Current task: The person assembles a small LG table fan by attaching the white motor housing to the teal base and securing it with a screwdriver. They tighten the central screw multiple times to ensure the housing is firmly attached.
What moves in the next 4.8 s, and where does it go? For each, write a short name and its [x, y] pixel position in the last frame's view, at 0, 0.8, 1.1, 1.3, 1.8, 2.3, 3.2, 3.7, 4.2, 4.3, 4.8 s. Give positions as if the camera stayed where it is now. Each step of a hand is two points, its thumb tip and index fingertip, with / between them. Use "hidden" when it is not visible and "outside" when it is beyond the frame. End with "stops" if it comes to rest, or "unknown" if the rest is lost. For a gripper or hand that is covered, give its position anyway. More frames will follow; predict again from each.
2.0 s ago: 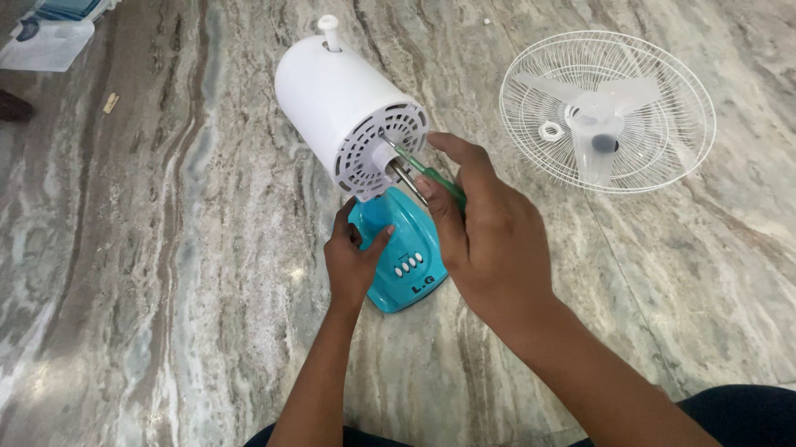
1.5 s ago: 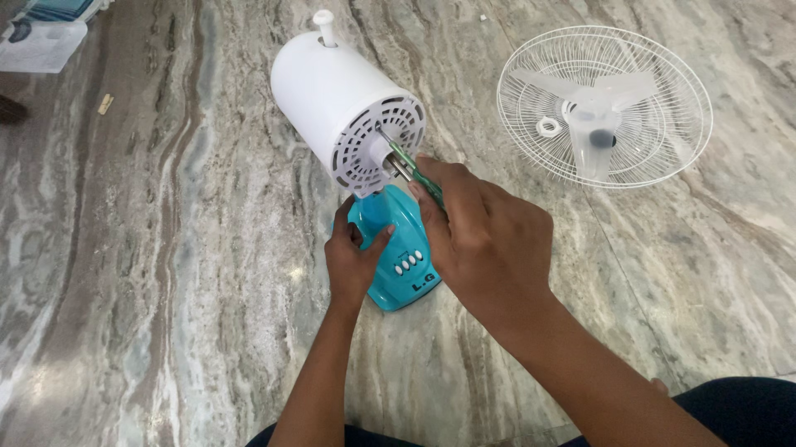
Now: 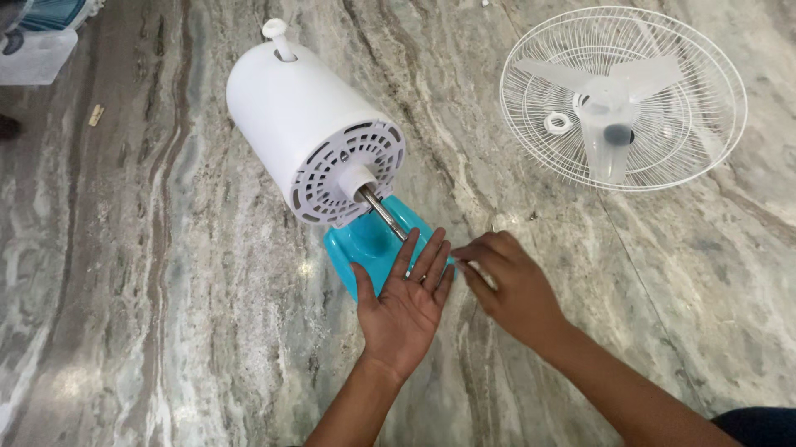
teal table fan with white motor housing: [348, 209] [348, 209] [348, 209] [335, 195] [366, 297] [389, 301] [471, 305] [462, 310] [430, 315] [432, 314] [431, 306]
left hand: [350, 257]/[419, 229] [352, 270]/[419, 237] [332, 238]/[312, 229] [391, 218]/[335, 179] [401, 277]/[372, 260] [412, 284]/[385, 281] [443, 297]/[483, 282] [379, 344]/[309, 286] [385, 332]/[328, 254] [382, 337]/[334, 259] [391, 336]/[336, 262]
right hand: [465, 272]/[461, 257] [440, 305]/[432, 290] [446, 267]/[451, 259] [447, 268]/[451, 258] [489, 199]/[495, 201] [478, 235]/[477, 230] [501, 291]/[509, 284] [476, 271]/[486, 261] [424, 262]/[428, 255] [423, 261]/[425, 255] [428, 265]/[429, 258]

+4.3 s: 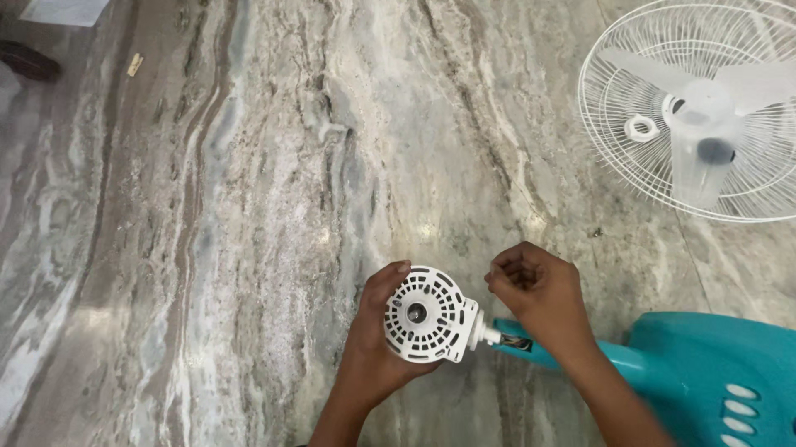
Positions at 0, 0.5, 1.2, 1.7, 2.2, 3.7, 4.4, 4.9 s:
teal table fan with white motor housing: [520, 343] [515, 330] [516, 334] [513, 333] [503, 325] [515, 348] [528, 346] [463, 330]
small metal screw: hidden [490, 278] [488, 274] [486, 267] [475, 269] hidden hidden hidden
left hand: [449, 357]/[407, 268] [457, 356]/[405, 271] [449, 362]/[401, 268] [449, 359]/[400, 268] [453, 349]/[400, 252] [454, 339]/[396, 240] stops
right hand: [493, 275]/[494, 269] [493, 278]/[493, 271] [491, 281]/[491, 273] [492, 275]/[485, 263] [489, 275]/[479, 266] [451, 290]/[450, 281] [454, 288]/[452, 277] [450, 270]/[450, 259]

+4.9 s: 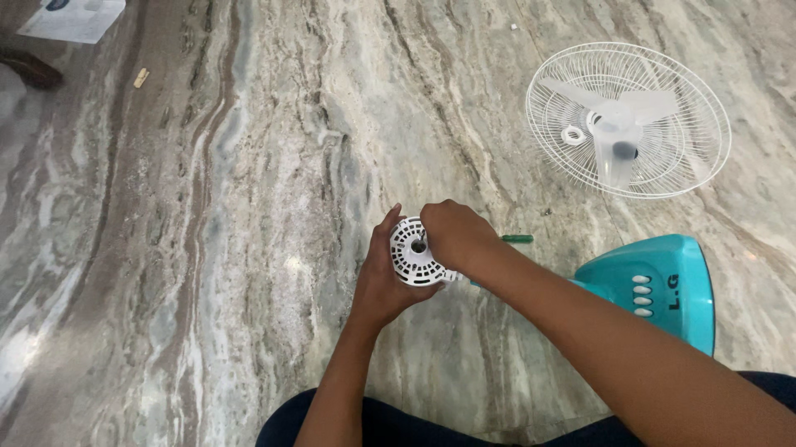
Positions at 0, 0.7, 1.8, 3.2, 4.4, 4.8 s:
teal table fan with white motor housing: [450, 272] [433, 273] [502, 279] [536, 283] [486, 285] [482, 284]
right hand: [435, 240]/[435, 231] [439, 256]/[436, 243] [438, 251]/[441, 243] [447, 257]/[450, 255] [454, 240]/[459, 237] [456, 247]/[462, 242]

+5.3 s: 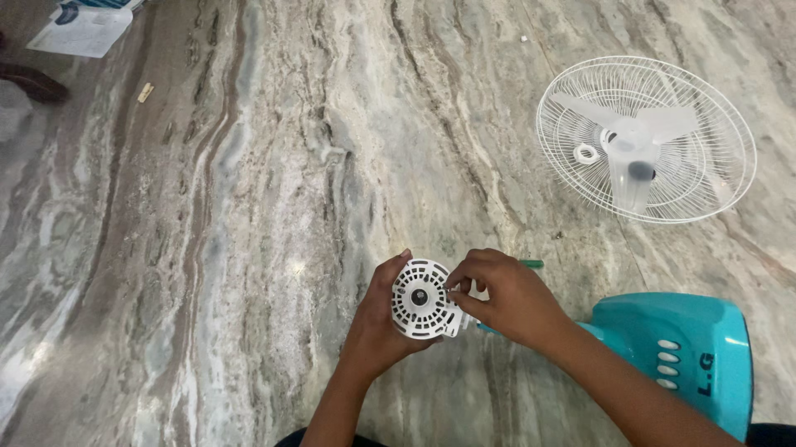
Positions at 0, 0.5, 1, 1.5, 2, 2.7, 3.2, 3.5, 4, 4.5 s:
teal table fan with white motor housing: [483, 327] [484, 327] [461, 321] [503, 332] [510, 326] [511, 325] [512, 326] [511, 325] [515, 328] [512, 319]
right hand: [454, 301]/[455, 289] [450, 296]/[448, 289] [446, 298]/[449, 292] [447, 300]/[450, 292] [449, 301]/[450, 290] [449, 294]/[451, 287] [459, 294]/[452, 287] [457, 294]/[449, 288] [461, 295]/[453, 289] [509, 351]/[511, 290]

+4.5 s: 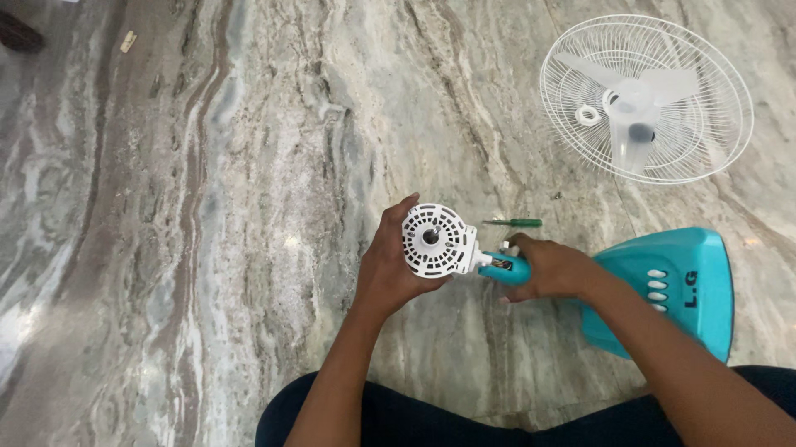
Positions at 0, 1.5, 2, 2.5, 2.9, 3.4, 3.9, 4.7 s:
green-handled screwdriver: [515, 222] [519, 193] [478, 200] [473, 205] [471, 210] [466, 210] [462, 208] hidden
right hand: [508, 301]/[510, 246] [516, 202]/[515, 191] [480, 209]/[475, 173] [487, 217]/[471, 184] [476, 221]/[470, 186] [471, 222]/[464, 187] [447, 220]/[462, 203] [444, 213]/[484, 218]

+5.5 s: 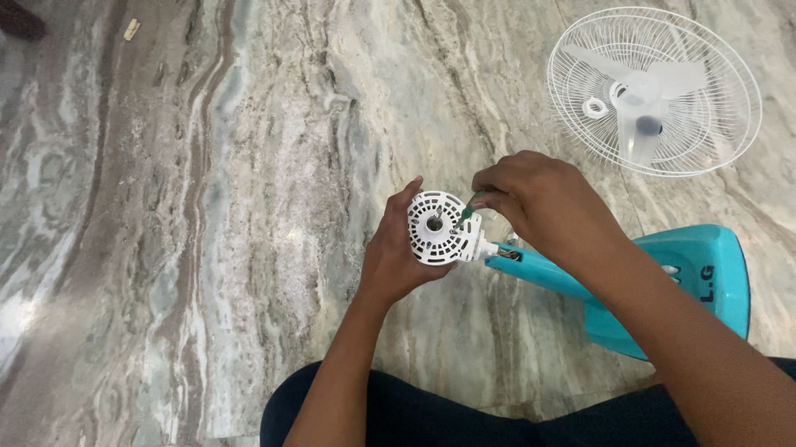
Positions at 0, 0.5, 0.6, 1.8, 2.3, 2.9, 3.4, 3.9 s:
teal table fan with white motor housing: [522, 264] [511, 267] [511, 267] [521, 265] [520, 266] [518, 268] [512, 268] [471, 251]
right hand: [477, 202]/[483, 190] [458, 201]/[498, 215] [462, 201]/[499, 209] [498, 211]/[492, 196] [494, 211]/[486, 195] [476, 216]/[496, 215] [453, 201]/[491, 216] [466, 224]/[450, 188]

